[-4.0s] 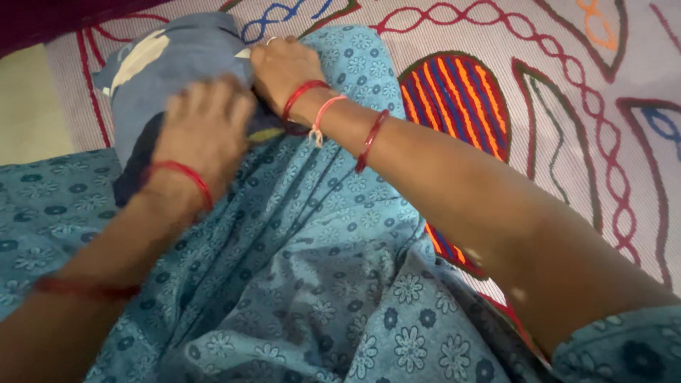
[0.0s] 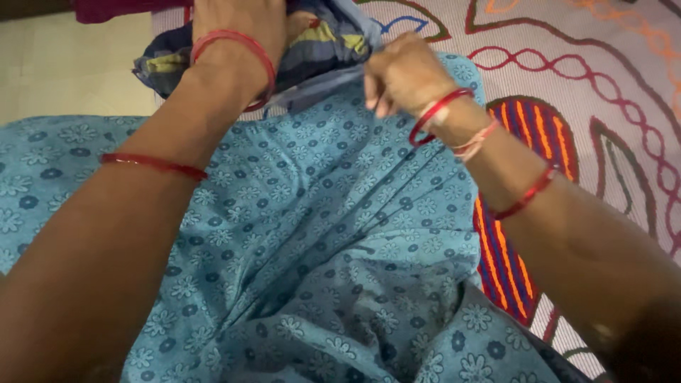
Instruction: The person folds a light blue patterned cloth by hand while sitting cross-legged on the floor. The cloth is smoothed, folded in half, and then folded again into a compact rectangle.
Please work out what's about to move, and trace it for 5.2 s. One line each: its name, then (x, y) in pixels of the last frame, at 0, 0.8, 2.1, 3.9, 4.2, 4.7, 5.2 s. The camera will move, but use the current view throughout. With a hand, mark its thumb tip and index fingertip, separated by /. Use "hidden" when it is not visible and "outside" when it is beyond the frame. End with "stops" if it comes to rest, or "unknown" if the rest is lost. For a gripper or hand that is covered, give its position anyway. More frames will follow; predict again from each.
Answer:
blue heart-patterned pillow cover: (309, 59) (266, 62) (270, 65) (285, 116) (287, 138) (285, 142) (281, 146)
navy and yellow inner cushion: (282, 48) (268, 141) (259, 83) hidden hidden hidden hidden
left hand: (313, 18)/(272, 6) (259, 87)/(272, 84) (152, 103)/(160, 122) (238, 56)/(222, 36) (264, 108)/(229, 88) (265, 87)/(249, 59) (263, 75)/(234, 46)
right hand: (369, 60)/(370, 89) (317, 144)/(296, 97) (225, 95)/(204, 54) (185, 23)/outside (273, 86)/(285, 58) (256, 82)/(258, 60) (257, 68)/(252, 53)

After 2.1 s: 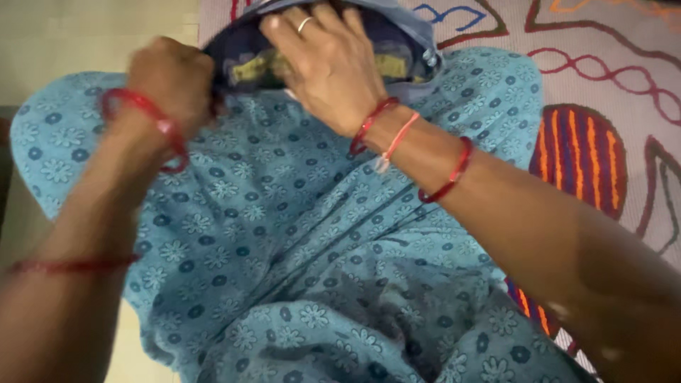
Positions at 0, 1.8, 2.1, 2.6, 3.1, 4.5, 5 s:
blue heart-patterned pillow cover: (325, 43) (328, 97) (323, 121) (320, 125) (317, 129) (319, 67) (319, 66)
left hand: (211, 71)/(214, 90) (287, 35)/(274, 15) (304, 90)/(272, 68) (307, 70)/(293, 41) (307, 57)/(282, 27) outside/(258, 4) (196, 1)/(218, 21)
right hand: (280, 68)/(268, 25) outside (317, 68)/(330, 42) (300, 63)/(302, 42) (302, 50)/(298, 35) outside (285, 74)/(260, 40)

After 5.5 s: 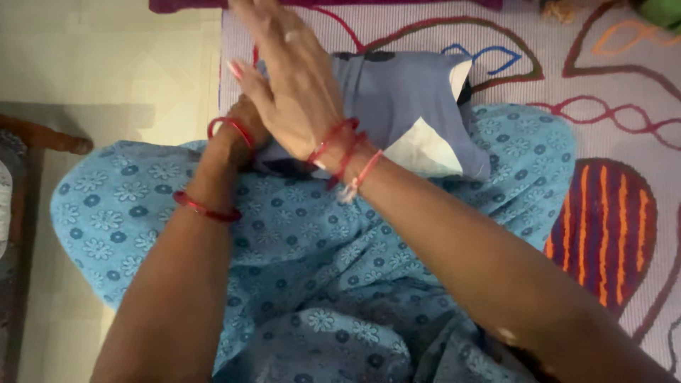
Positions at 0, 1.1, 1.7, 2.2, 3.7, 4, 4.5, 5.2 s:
blue heart-patterned pillow cover: (367, 115) (357, 113) (368, 107) (372, 107) (358, 118) (361, 116) (362, 117) (314, 2)
left hand: (278, 104)/(272, 90) (308, 81)/(279, 68) (358, 80)/(335, 53) (360, 80)/(336, 49) (304, 80)/(283, 68) (301, 78)/(282, 70) (264, 66)/(251, 96) outside
right hand: (250, 79)/(251, 22) (428, 53)/(443, 65) (412, 76)/(416, 60) (454, 69)/(448, 72) (387, 53)/(402, 56) (327, 58)/(332, 44) (427, 53)/(465, 65) outside

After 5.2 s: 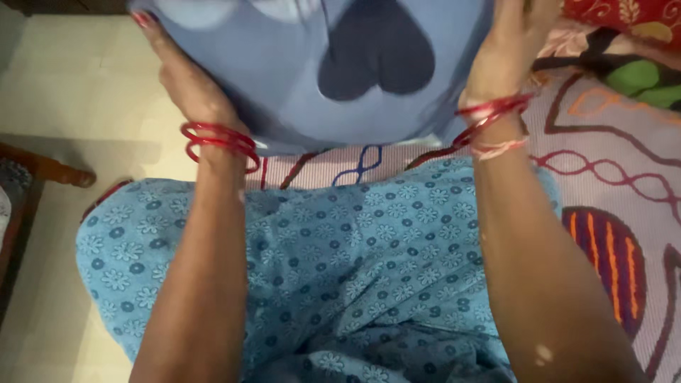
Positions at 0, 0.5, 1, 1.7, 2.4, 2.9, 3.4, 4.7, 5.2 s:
blue heart-patterned pillow cover: (335, 59) (350, 111) (356, 108) (349, 110) (348, 99) (365, 104) (360, 102) (358, 104) (366, 175)
left hand: (146, 33)/(188, 28) (337, 45)/(315, 36) unknown
right hand: outside/(494, 26) (440, 39)/(453, 38) (373, 80)/(381, 54) (334, 84)/(339, 54) (350, 71)/(360, 39) (389, 79)/(397, 49) (401, 72)/(415, 44) (382, 85)/(387, 55) (381, 108)/(392, 103)

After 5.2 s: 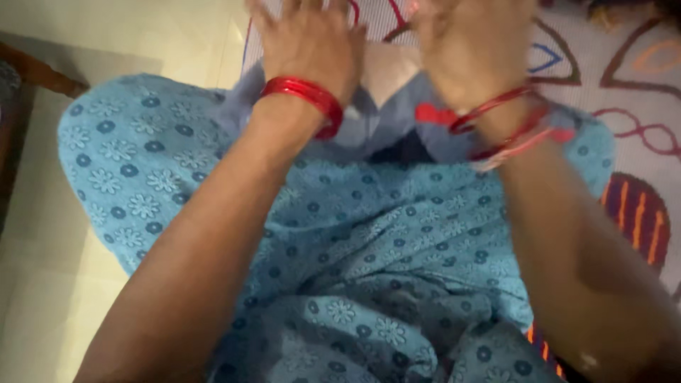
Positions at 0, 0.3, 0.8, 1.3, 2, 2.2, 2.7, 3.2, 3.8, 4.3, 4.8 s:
blue heart-patterned pillow cover: (388, 106) (374, 88) (377, 101) (393, 99) (400, 90) (391, 88) (396, 88) (389, 96) (395, 99) (405, 93) (393, 91)
left hand: (357, 29)/(335, 12) (328, 38)/(308, 12) (347, 53)/(317, 38) (417, 66)/(393, 35) (415, 62)/(390, 23) (421, 28)/outside (377, 42)/(337, 13) (290, 75)/(258, 83) (227, 114)/(222, 103) (328, 26)/(286, 17) (336, 75)/(308, 33)
right hand: (419, 19)/(432, 16) (367, 49)/(372, 24) (369, 67)/(387, 39) (478, 59)/(501, 63) (512, 42)/(506, 35) (509, 38)/(508, 29) (544, 43)/(551, 52) (388, 88)/(407, 39) (384, 119)/(384, 117) (388, 127)/(387, 126) (349, 46)/(350, 25)

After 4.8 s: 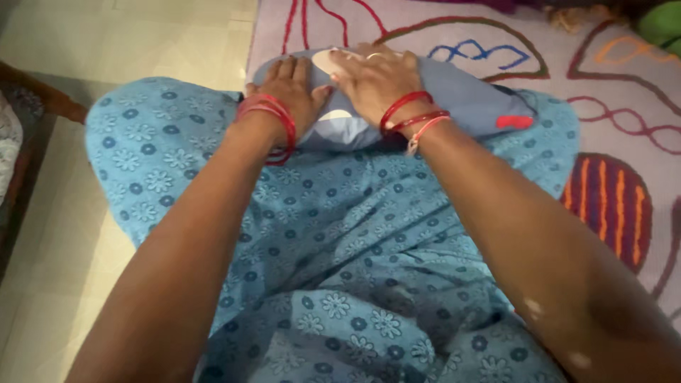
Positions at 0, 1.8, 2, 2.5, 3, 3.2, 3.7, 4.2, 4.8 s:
blue heart-patterned pillow cover: (378, 101) outside (346, 21) (352, 64) (345, 53) (351, 52) (346, 52) (348, 48) (346, 34)
left hand: (327, 88)/(303, 58) outside outside outside/(274, 14) outside (298, 10)/(292, 13) (300, 6)/(289, 12) (302, 3)/(291, 3) (380, 13)/outside
right hand: (338, 64)/(338, 49) outside outside outside (332, 21)/outside (327, 5)/outside (381, 6)/outside outside outside

